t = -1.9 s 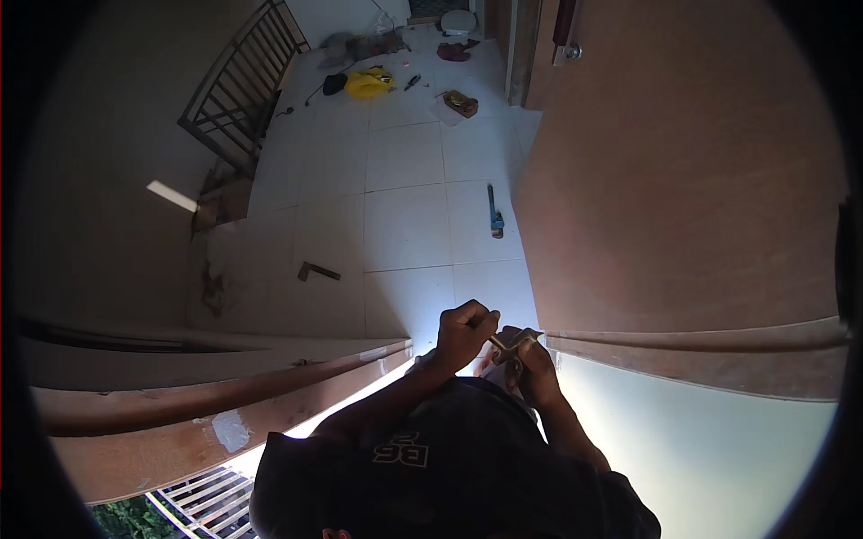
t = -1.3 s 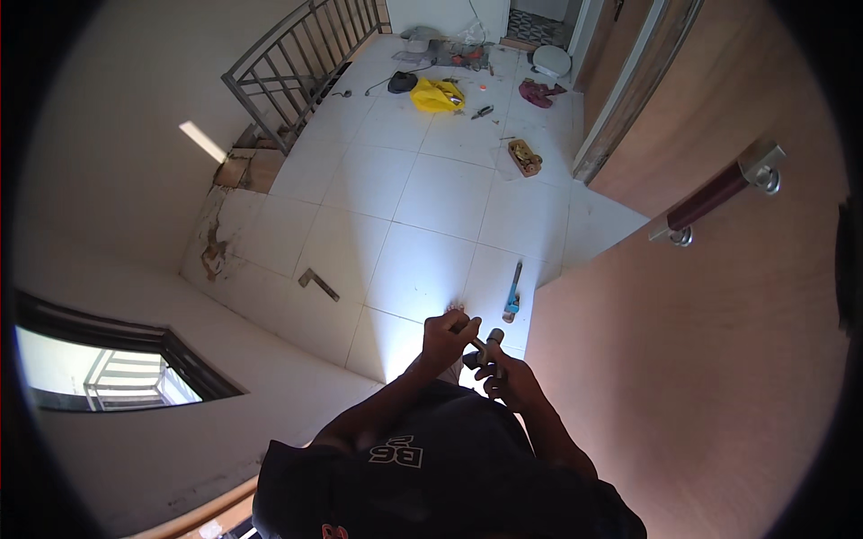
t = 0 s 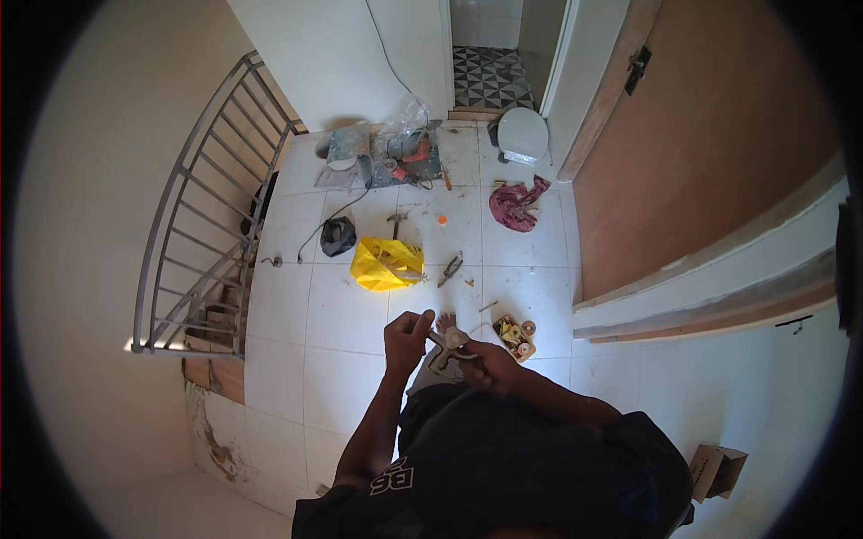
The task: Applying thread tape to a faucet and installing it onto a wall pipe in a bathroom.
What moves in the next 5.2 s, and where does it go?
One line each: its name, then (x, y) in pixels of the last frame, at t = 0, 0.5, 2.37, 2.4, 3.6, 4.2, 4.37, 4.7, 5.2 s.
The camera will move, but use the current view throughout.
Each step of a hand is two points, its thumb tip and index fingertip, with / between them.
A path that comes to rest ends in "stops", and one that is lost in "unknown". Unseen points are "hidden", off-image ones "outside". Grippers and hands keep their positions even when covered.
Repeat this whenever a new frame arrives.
metal two-way faucet: (449, 345) (490, 140) outside outside outside outside outside outside outside
left hand: (428, 314)/(428, 327) (476, 118)/(488, 126) outside outside outside outside outside outside outside
right hand: (466, 337)/(456, 359) (507, 135)/(490, 146) outside outside outside outside outside outside outside

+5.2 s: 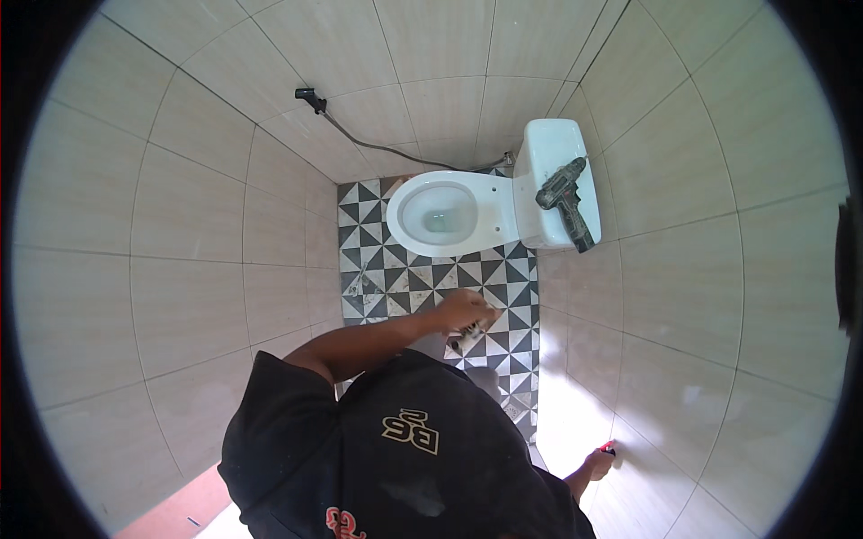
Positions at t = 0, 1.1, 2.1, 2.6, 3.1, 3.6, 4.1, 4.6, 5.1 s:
metal two-way faucet: (467, 337) (454, 267) (467, 227) (443, 250) (412, 287) (369, 381) (370, 410) (369, 403) (368, 389)
dark cordless drill: (565, 197) (563, 195) (508, 225) (483, 232) (448, 258) (396, 343) (388, 371) (381, 368) (387, 352)
left hand: (498, 316)/(484, 322) (457, 236)/(453, 246) (498, 194)/(505, 212) (450, 208)/(468, 222) (406, 243)/(430, 244) (347, 342)/(375, 335) (343, 377)/(369, 366) (348, 366)/(370, 358) (350, 352)/(371, 346)
right hand: (601, 448)/(607, 452) (555, 205)/(582, 195) (561, 192)/(562, 179) (570, 190)/(568, 177) (572, 191)/(574, 172) (562, 193)/(577, 168) (439, 285)/(438, 272) (384, 340)/(376, 324) (407, 281)/(412, 269)

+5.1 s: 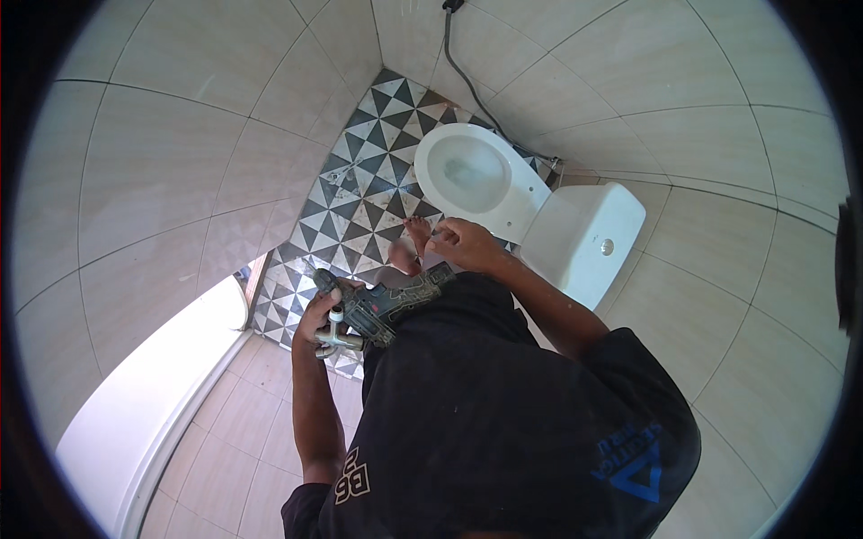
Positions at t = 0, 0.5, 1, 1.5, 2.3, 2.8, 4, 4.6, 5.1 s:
metal two-way faucet: (336, 338) (335, 347) (342, 349) (494, 268) (543, 232) (546, 232) (482, 238) (532, 243) (541, 244)
dark cordless drill: (374, 309) (376, 320) (384, 321) (534, 282) (565, 260) (566, 256) (509, 259) (560, 276) (568, 279)
white toilet tank lid: (605, 248) (605, 248) (605, 248) (598, 242) (593, 236) (599, 232) (566, 220) (595, 251) (593, 254)
left hand: (336, 292)/(357, 289) (338, 303)/(356, 301) (344, 303)/(370, 304) (531, 244)/(532, 253) (577, 225)/(566, 226) (579, 223)/(565, 222) (523, 226)/(511, 216) (575, 240)/(567, 233) (582, 241)/(572, 245)
right hand: (433, 248)/(439, 233) (425, 262)/(425, 262) (490, 242)/(492, 239) (610, 255)/(617, 261) (609, 247)/(603, 258) (610, 247)/(608, 257) (580, 240)/(582, 246) (614, 262)/(603, 270) (614, 264)/(605, 272)

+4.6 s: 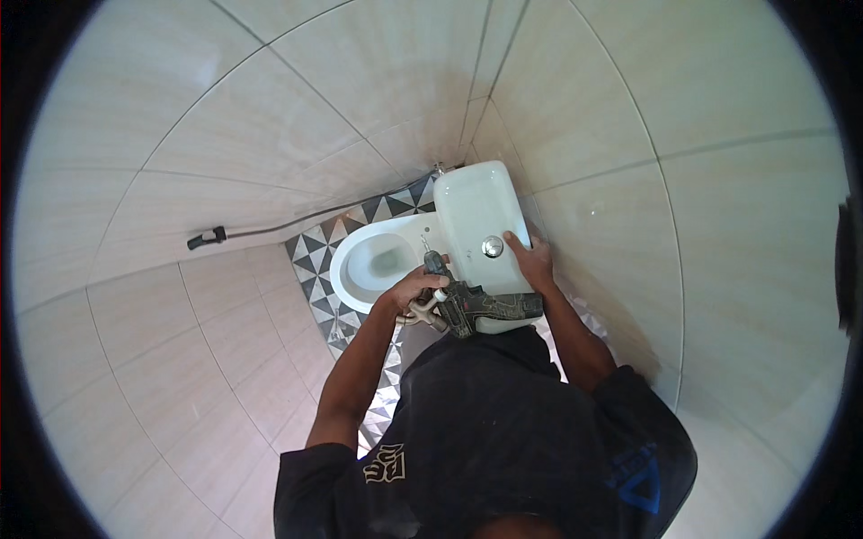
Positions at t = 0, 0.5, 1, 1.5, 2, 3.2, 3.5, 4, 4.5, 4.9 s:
metal two-way faucet: (426, 311) (426, 312) (428, 309) (439, 308) (445, 307) (446, 310) (452, 326) (451, 332) (417, 352) (401, 388)
dark cordless drill: (471, 305) (472, 306) (474, 306) (480, 300) (483, 302) (484, 301) (488, 322) (486, 331) (452, 336) (430, 365)
left hand: (445, 280)/(452, 262) (448, 278)/(457, 274) (451, 278)/(459, 269) (461, 280)/(466, 271) (467, 281)/(469, 273) (467, 282)/(471, 278) (477, 305)/(479, 302) (475, 308)/(476, 308) (430, 321)/(440, 312) (401, 360)/(414, 345)
right hand: (506, 236)/(514, 241) (507, 238)/(516, 242) (509, 239)/(521, 244) (513, 234)/(525, 241) (513, 231)/(526, 239) (511, 230)/(527, 234) (521, 239)/(531, 248) (528, 273)/(537, 280) (531, 272)/(541, 279) (534, 268)/(544, 270)

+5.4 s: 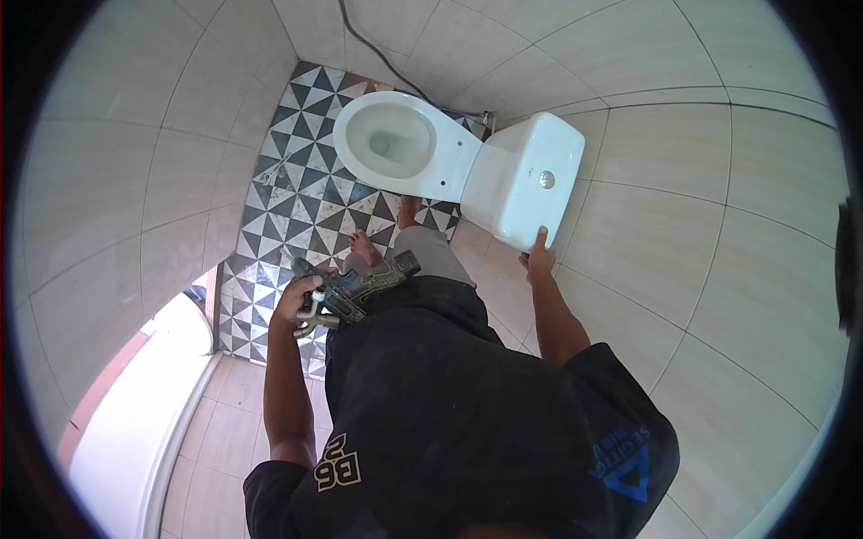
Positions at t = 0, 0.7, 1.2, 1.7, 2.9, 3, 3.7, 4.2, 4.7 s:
metal two-way faucet: (313, 318) (298, 331) (304, 329) (331, 330) (351, 329) (346, 336) (282, 411) (276, 416) (229, 408)
dark cordless drill: (353, 287) (334, 304) (337, 298) (364, 292) (373, 297) (360, 307) (272, 388) (207, 360) (184, 305)
left hand: (319, 279)/(337, 272) (299, 293)/(316, 284) (304, 292)/(320, 283) (331, 290)/(343, 281) (346, 295)/(354, 287) (334, 301)/(341, 290) (254, 396)/(260, 383) (257, 419)/(257, 398) (218, 407)/(228, 390)
right hand: (542, 226)/(539, 243) (471, 244)/(458, 259) outside (724, 525)/(670, 513) (388, 270)/(396, 262) (385, 297)/(373, 274) (282, 376)/(268, 365) (219, 363)/(216, 346) (192, 309)/(193, 299)

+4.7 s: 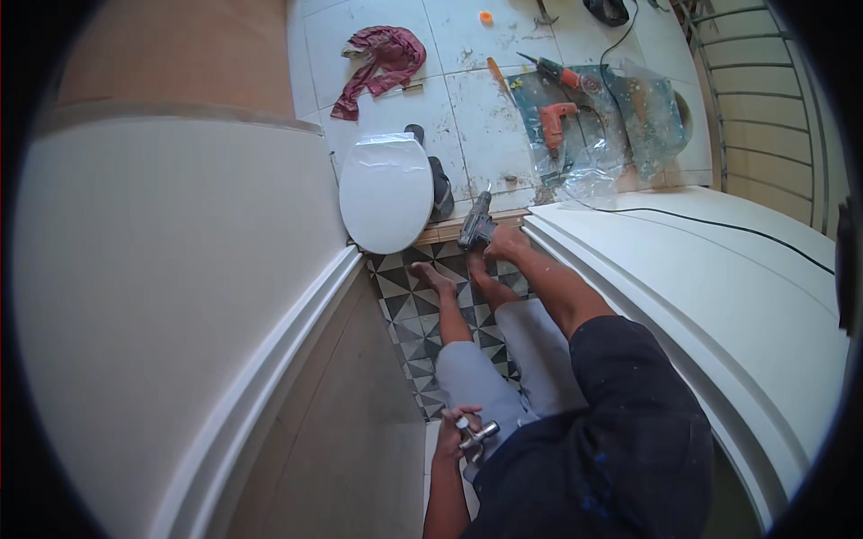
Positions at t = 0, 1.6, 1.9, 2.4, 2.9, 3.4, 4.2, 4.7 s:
metal two-way faucet: (476, 437) (500, 395) (604, 514) outside (581, 527) (556, 504) (579, 489) (626, 468)
left hand: (439, 412)/(477, 408) (455, 359)/(504, 351) (644, 490)/(650, 468) (630, 532)/(626, 521) (644, 494)/(639, 476) (603, 490)/(599, 477) (578, 495)/(574, 476) (640, 462)/(628, 458)
right hand: (492, 253)/(500, 243) (492, 478)/(557, 424) (573, 531)/(634, 511) outside/(600, 535) (579, 535)/(572, 527) (556, 511)/(548, 507) (582, 496)/(571, 493) (627, 486)/(629, 466)

